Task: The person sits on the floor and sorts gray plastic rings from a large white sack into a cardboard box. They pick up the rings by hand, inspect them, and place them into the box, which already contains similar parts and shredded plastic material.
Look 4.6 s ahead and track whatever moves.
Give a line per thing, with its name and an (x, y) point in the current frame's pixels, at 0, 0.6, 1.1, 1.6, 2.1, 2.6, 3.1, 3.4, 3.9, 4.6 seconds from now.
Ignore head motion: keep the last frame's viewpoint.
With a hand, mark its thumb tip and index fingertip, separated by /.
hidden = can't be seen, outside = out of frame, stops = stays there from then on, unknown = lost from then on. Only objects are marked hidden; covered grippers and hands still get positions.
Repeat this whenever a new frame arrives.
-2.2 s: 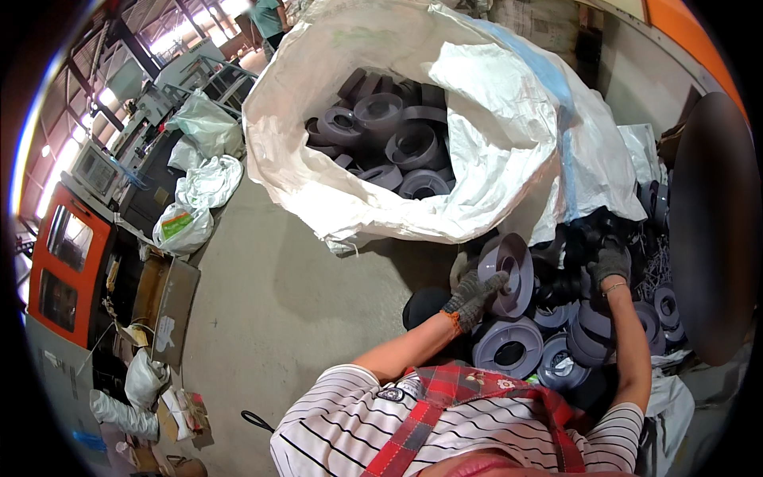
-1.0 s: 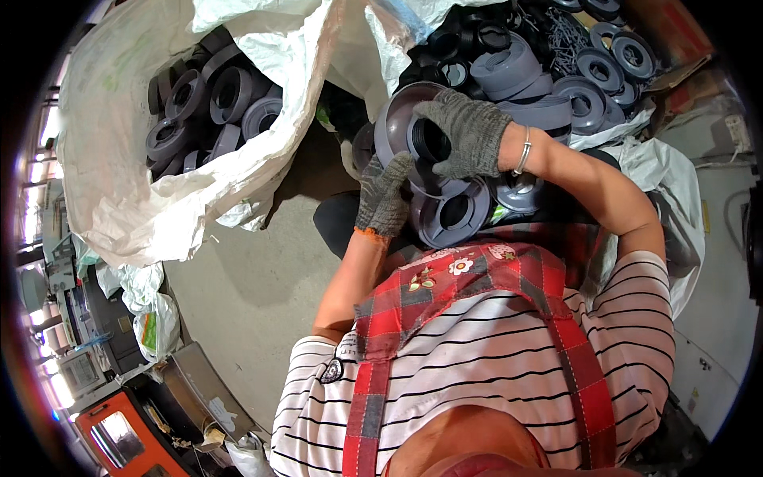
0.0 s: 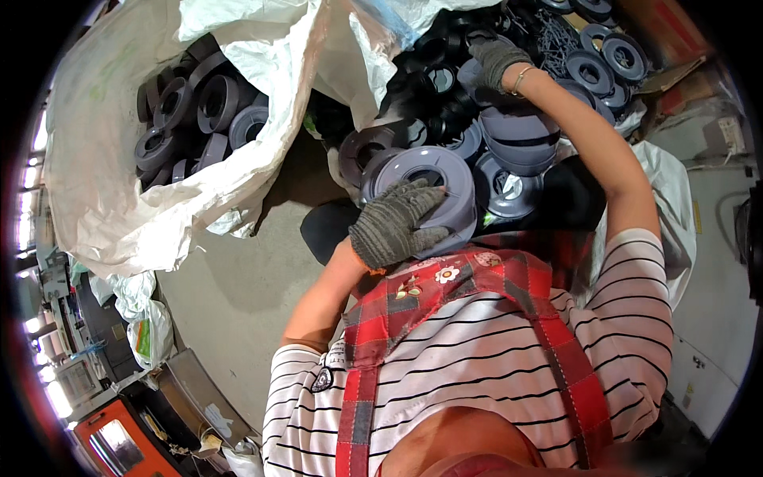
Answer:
gray plastic ring: (420, 198) (456, 148) stops
gray plastic ring: (483, 74) (455, 100) (405, 86) (419, 87) (438, 108) (424, 104) (434, 119) (413, 102) (410, 131) (406, 145)
gray plastic ring: hidden hidden (498, 73) (498, 73) (498, 73) (498, 73) (498, 73) (498, 73) (488, 83) (417, 85)
black plastic insert: hidden hidden hidden (429, 83) (442, 112) (434, 103) (438, 127) (421, 104) hidden hidden
left hand: (435, 238)/(435, 191) (443, 135)/(435, 95) (404, 91)/(406, 92) (406, 102)/(409, 95) (414, 120)/(421, 117) (425, 125)/(418, 106) (405, 126)/(414, 118) (413, 127)/(405, 106) (427, 166)/(402, 121) (372, 92)/(383, 87)
right hand: (468, 81)/(472, 54) (462, 92)/(456, 68) (474, 72)/(475, 61) (416, 100)/(414, 54) (455, 139)/(418, 105) (422, 124)/(436, 100) (454, 146)/(418, 114) (453, 161)/(421, 120) (485, 108)/(482, 75) (492, 48)/(506, 29)

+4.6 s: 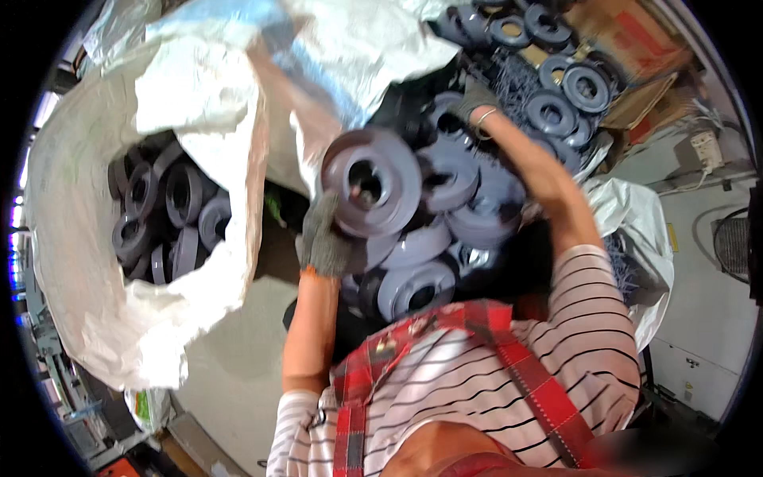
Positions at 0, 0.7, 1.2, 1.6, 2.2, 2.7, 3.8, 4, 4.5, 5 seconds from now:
gray plastic ring: (371, 182) (372, 184) (405, 179) (413, 213) (406, 228) (376, 229) (429, 284) stops
gray plastic ring: (446, 176) (446, 176) (446, 176) (446, 176) (446, 176) (438, 186) (352, 208) (394, 193) (405, 237) (378, 204)
black plastic insert: hidden hidden (424, 170) (424, 218) (415, 233) hidden (437, 295) stops
black plastic insert: hidden hidden hidden hidden hidden hidden hidden (399, 177) (413, 227) (389, 192)
left hand: (326, 198)/(338, 183) (363, 190)/(360, 179) (393, 198)/(396, 186) (392, 238)/(398, 222) (393, 258)/(395, 234) (420, 304)/(381, 256) (344, 211)/(345, 200) (364, 202)/(372, 190) (382, 242)/(384, 217) (402, 239)/(380, 205)
right hand: (447, 110)/(461, 83) (428, 118)/(431, 104) (421, 156)/(416, 134) (438, 251)/(398, 214) (430, 270)/(398, 226) (432, 236)/(418, 199) (390, 131)/(392, 126) (412, 171)/(393, 154) (426, 247)/(388, 199) (413, 233)/(402, 192)

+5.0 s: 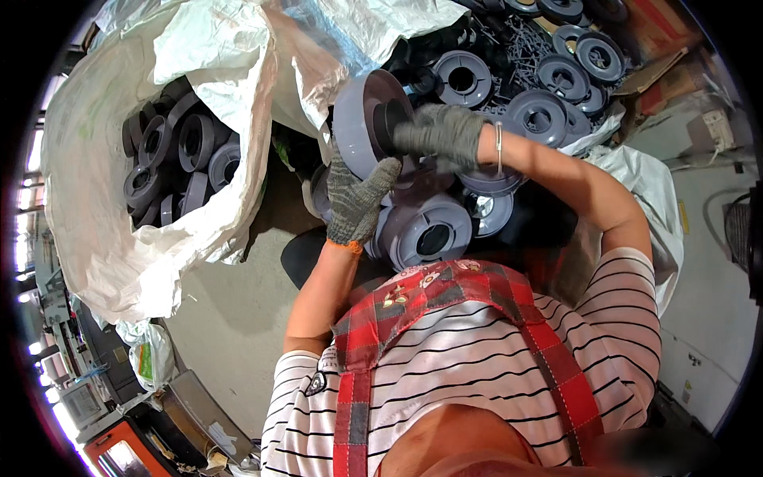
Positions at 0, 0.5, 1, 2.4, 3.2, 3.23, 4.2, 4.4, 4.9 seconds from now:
gray plastic ring: (461, 79) (463, 81) (412, 80) (415, 103) (419, 145) (418, 145) (396, 146) (372, 152) (405, 209)
gray plastic ring: (491, 167) (491, 167) (491, 167) (491, 167) (491, 167) (491, 167) (491, 167) (483, 139) (461, 93)
black plastic insert: hidden hidden hidden (421, 100) (430, 147) (429, 147) (414, 150) (408, 167) (395, 204)
left hand: (398, 162)/(380, 131) (394, 160)/(379, 124) (375, 86)/(386, 86) (389, 110)/(395, 98) (393, 161)/(404, 145) (394, 163)/(404, 146) (405, 192)/(395, 153) (416, 220)/(384, 167) (385, 159)/(388, 141)
right hand: (412, 164)/(405, 127) (457, 66)/(476, 52) (434, 99)/(434, 69) (421, 95)/(419, 71) (447, 170)/(404, 139) (446, 170)/(403, 138) (400, 186)/(414, 133) (449, 174)/(443, 141) (468, 154)/(461, 102)

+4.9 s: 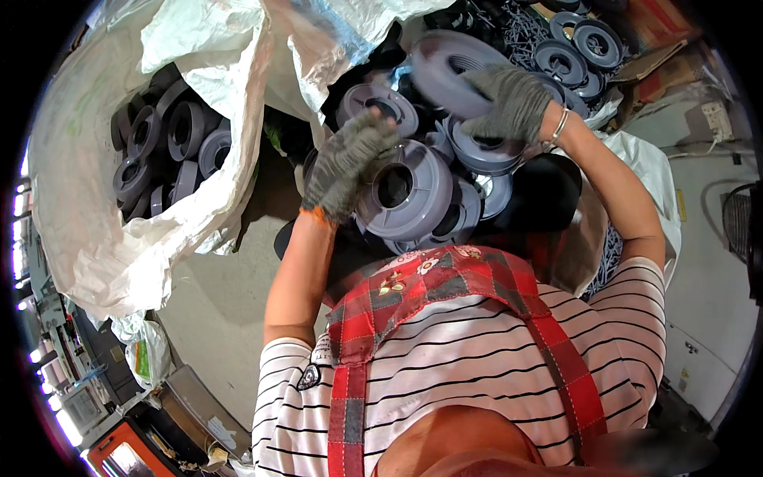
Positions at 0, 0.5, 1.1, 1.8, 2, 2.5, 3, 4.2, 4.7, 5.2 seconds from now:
gray plastic ring: (459, 74) (362, 93) (390, 94) (396, 110) (381, 106) (344, 121) hidden hidden hidden hidden
gray plastic ring: (489, 141) (489, 141) (489, 141) (487, 135) (486, 133) (485, 129) (391, 67) (405, 107) (390, 109) (377, 106)
black plastic insert: hidden hidden (399, 90) (408, 110) (400, 105) (333, 118) hidden hidden hidden hidden
black plastic insert: hidden hidden hidden hidden hidden hidden hidden (414, 99) (409, 101) (402, 110)
left hand: (383, 137)/(385, 120) (339, 93)/(346, 89) (371, 111)/(376, 94) (376, 133)/(381, 106) (379, 130)/(369, 95) (384, 153)/(354, 115) (351, 66)/(367, 66) (381, 111)/(388, 100) (390, 127)/(383, 89) (409, 155)/(370, 107)
right hand: (468, 134)/(460, 81) (430, 103)/(436, 92) (409, 116)/(391, 50) (416, 145)/(392, 95) (391, 122)/(407, 89) (492, 162)/(479, 130) (421, 65)/(425, 44) (424, 134)/(403, 62) (408, 110)/(418, 93) (418, 115)/(414, 89)

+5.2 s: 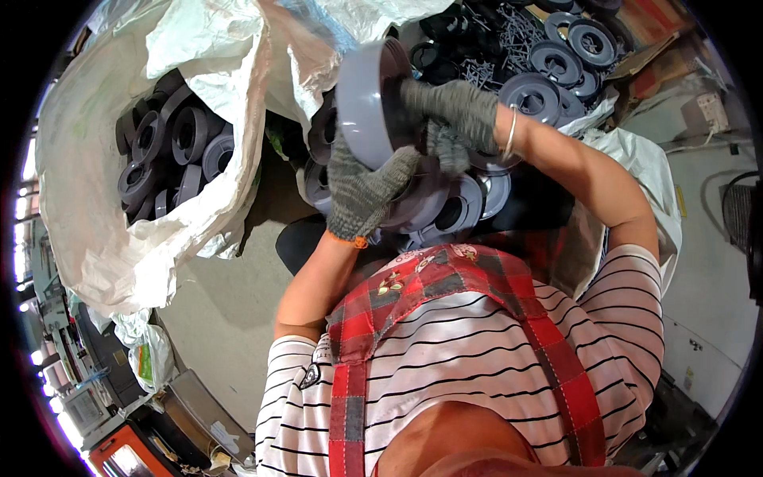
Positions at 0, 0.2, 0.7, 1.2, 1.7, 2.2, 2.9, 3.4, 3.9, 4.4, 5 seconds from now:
gray plastic ring: (377, 105) (367, 120) (350, 132) stops
gray plastic ring: (491, 142) (491, 142) (438, 84) (353, 78) (399, 78) (410, 120) (396, 119) (404, 115) (422, 138) (409, 118) (440, 170)
black plastic insert: (402, 110) hidden hidden hidden hidden hidden hidden hidden hidden hidden (360, 118)
black plastic insert: hidden hidden hidden (411, 61) (409, 73) (426, 116) (413, 117) (423, 116) (433, 141) (433, 123) (442, 166)
left hand: (408, 152)/(371, 107) (401, 170)/(373, 118) (385, 80)/(388, 72) (347, 68)/(352, 63) (384, 88)/(386, 86) (401, 125)/(400, 97) (402, 150)/(384, 111) (420, 149)/(404, 121) (381, 135)/(387, 123) (431, 156)/(408, 111) (445, 221)/(460, 155)
right hand: (416, 114)/(414, 90) (471, 107)/(482, 73) (436, 54)/(450, 36) (431, 57)/(433, 46) (414, 100)/(405, 37) (426, 126)/(406, 70) (408, 142)/(413, 102) (424, 142)/(431, 91) (457, 171)/(420, 112) (430, 159)/(435, 94) (550, 94)/(554, 90)

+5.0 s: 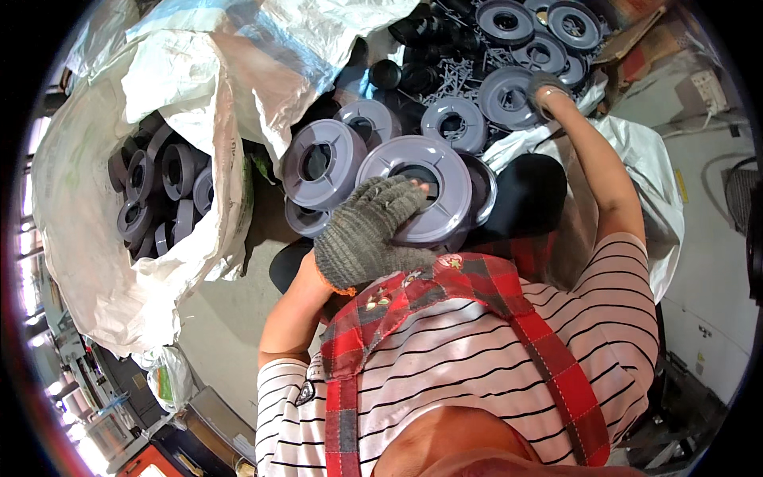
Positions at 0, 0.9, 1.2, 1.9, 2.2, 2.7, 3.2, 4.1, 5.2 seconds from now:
gray plastic ring: (414, 190) (377, 216) (377, 216) (377, 216) (377, 216) (377, 216) (377, 216) (377, 216) hidden
gray plastic ring: (511, 98) (302, 96) (284, 119) (332, 144) (321, 180) (277, 197) (63, 342) hidden hidden
black plastic insert: (415, 186) (366, 213) (366, 213) (366, 213) (366, 213) (366, 213) (366, 213) (366, 213) hidden
black plastic insert: hidden hidden hidden (354, 122) (349, 163) (313, 152) (48, 285) hidden hidden
stack of gray plastic rings: hidden hidden hidden hidden hidden hidden (399, 124) (402, 90) (316, 103)
left hand: (416, 249)/(421, 182) (293, 114)/(301, 105) (293, 129)/(289, 116) (326, 147)/(338, 139) (323, 173)/(331, 149) (312, 207)/(289, 164) (197, 231)/(154, 196) (283, 187)/(298, 184) (275, 137)/(279, 110)
right hand: (525, 85)/(529, 79) (415, 84)/(413, 74) (409, 89)/(411, 82) (365, 147)/(333, 91) (364, 179)/(315, 132) (337, 175)/(326, 121) (361, 103)/(386, 59) (435, 91)/(429, 82) (411, 93)/(437, 29)

